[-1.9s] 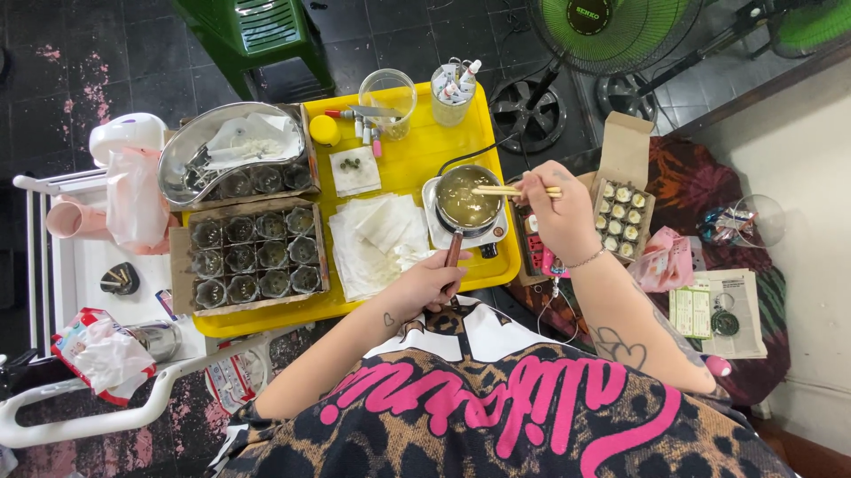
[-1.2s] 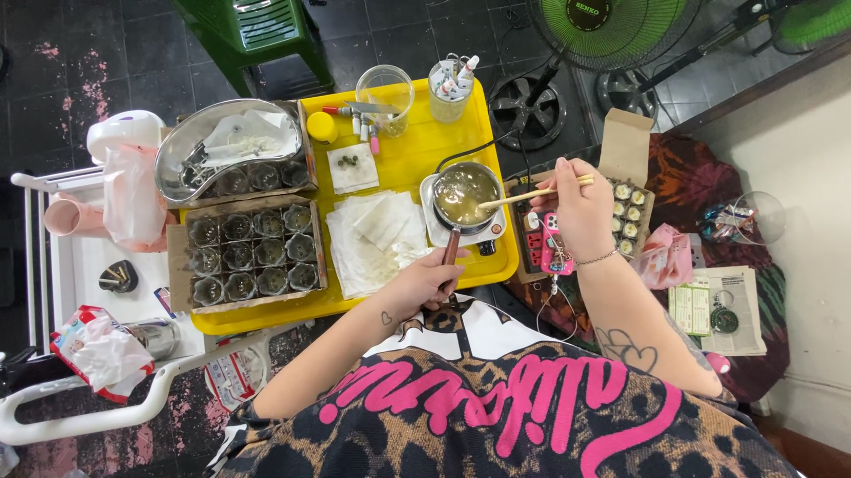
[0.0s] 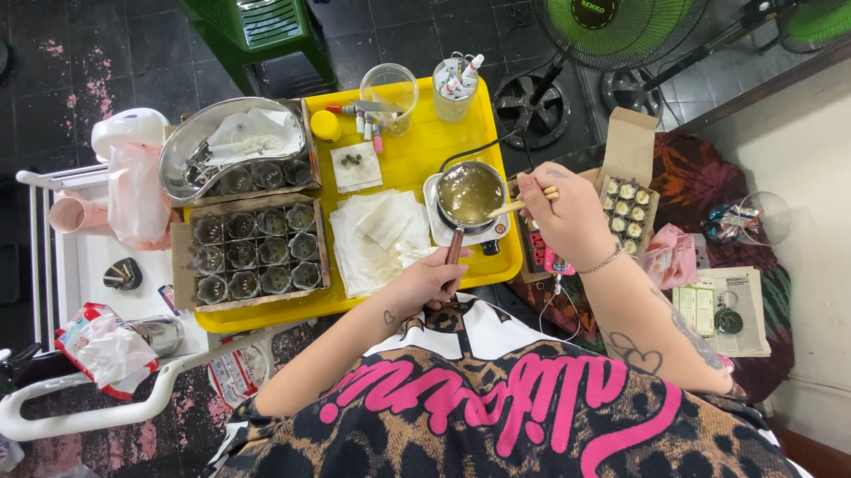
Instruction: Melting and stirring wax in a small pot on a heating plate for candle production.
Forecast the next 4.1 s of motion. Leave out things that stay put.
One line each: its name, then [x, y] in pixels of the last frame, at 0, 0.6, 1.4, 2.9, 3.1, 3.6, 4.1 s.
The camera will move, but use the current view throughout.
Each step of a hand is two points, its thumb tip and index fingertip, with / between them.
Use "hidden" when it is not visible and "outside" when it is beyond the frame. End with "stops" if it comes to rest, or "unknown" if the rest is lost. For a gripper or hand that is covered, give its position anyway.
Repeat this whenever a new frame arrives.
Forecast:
right hand: [522, 179]/[529, 205] [550, 166]/[537, 193] [537, 195]/[536, 205] [555, 167]/[538, 190] [557, 178]/[540, 197] [544, 178]/[534, 193] [561, 179]/[546, 202]

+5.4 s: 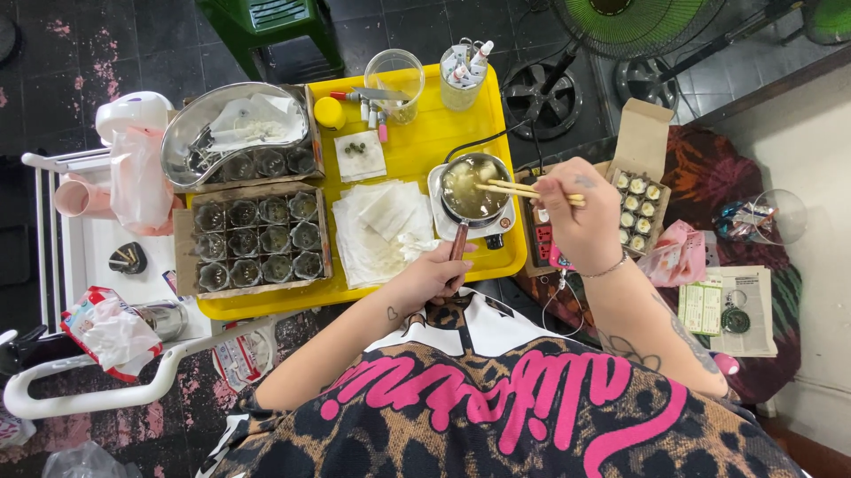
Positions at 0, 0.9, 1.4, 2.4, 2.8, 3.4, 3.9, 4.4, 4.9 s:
pair of wooden chopsticks: [529, 193] [516, 200] [528, 214] [525, 202] [510, 215] [508, 209] [522, 205] [521, 203] [538, 200]
right hand: [543, 177]/[540, 189] [520, 189]/[521, 203] [538, 200]/[539, 217] [549, 193]/[540, 203] [512, 210]/[513, 213] [517, 210]/[516, 214] [542, 196]/[536, 203] [531, 193]/[525, 202] [564, 188]/[555, 199]

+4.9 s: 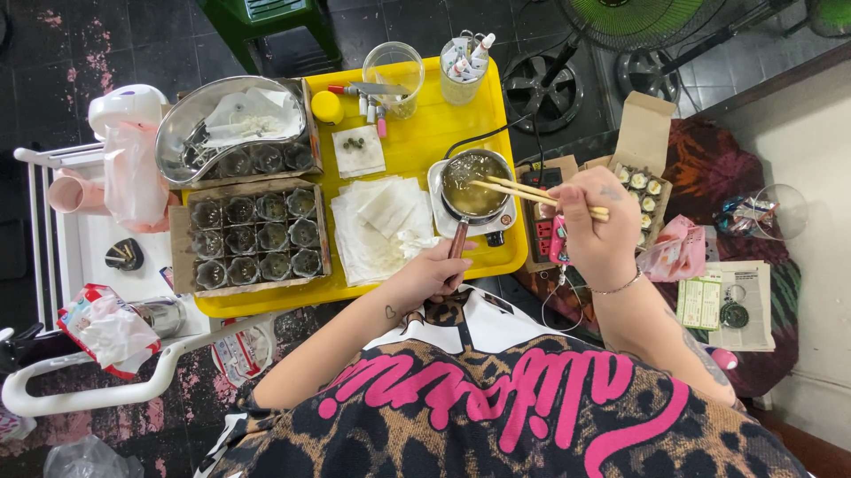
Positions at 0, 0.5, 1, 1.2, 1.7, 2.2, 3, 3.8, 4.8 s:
pair of wooden chopsticks: [539, 195] [522, 204] [509, 214] [509, 207] [541, 199] [528, 191] [510, 204] [524, 197] [542, 200]
right hand: [565, 183]/[555, 194] [543, 189]/[535, 204] [510, 209]/[512, 215] [510, 204]/[510, 210] [557, 188]/[551, 197] [538, 179]/[534, 188] [517, 206]/[519, 211] [550, 190]/[543, 201] [563, 178]/[553, 198]

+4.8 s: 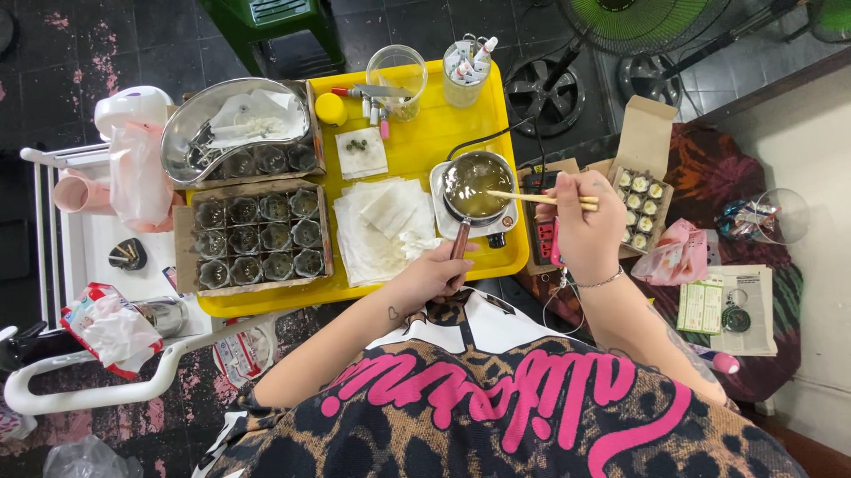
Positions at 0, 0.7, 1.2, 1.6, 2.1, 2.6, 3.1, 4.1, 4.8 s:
pair of wooden chopsticks: [543, 199] [530, 206] [517, 190] [529, 185] [529, 191] [535, 208] [533, 189] [533, 218] [515, 217]
right hand: [564, 178]/[553, 198] [537, 188]/[536, 201] [519, 181]/[521, 190] [552, 174]/[545, 186] [557, 171]/[543, 184] [567, 186]/[552, 203] [560, 170]/[546, 185] [557, 205]/[549, 214] [511, 204]/[513, 205]

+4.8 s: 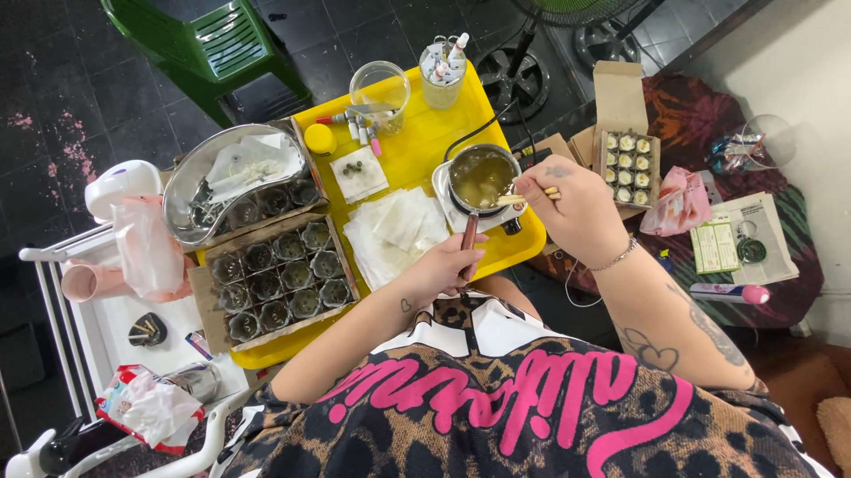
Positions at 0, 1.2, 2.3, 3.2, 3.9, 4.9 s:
pair of wooden chopsticks: [528, 197] [546, 179] [542, 174] [554, 176] [552, 171] [534, 159]
right hand: [522, 185]/[523, 186] [559, 166]/[556, 171] [541, 165]/[539, 167] [560, 159]/[554, 171] [550, 149]/[544, 159] [536, 155]/[535, 152]

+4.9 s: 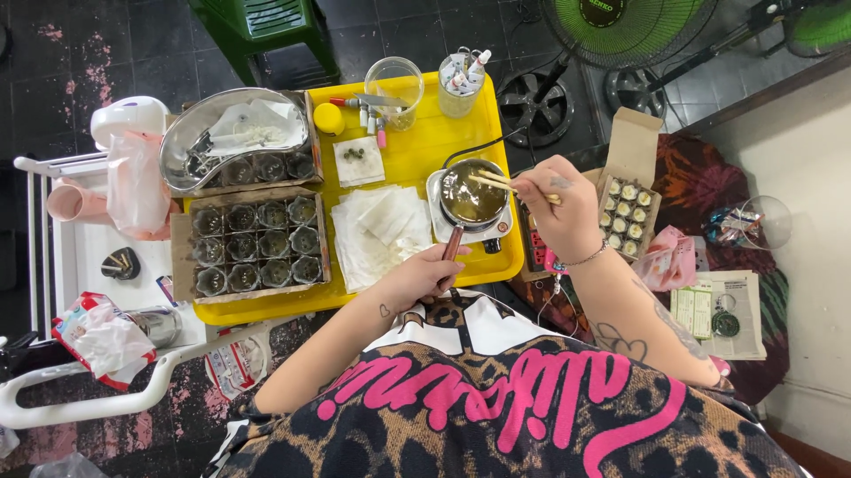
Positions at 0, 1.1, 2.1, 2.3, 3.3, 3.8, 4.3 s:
pair of wooden chopsticks: [513, 187] [508, 200] [504, 205] [514, 204] [526, 215] [510, 213] [540, 200]
right hand: [516, 184]/[516, 181] [507, 197]/[508, 195] [507, 200]/[508, 200] [517, 191]/[519, 196] [534, 200]/[533, 208] [518, 202]/[519, 208] [550, 187]/[548, 195]

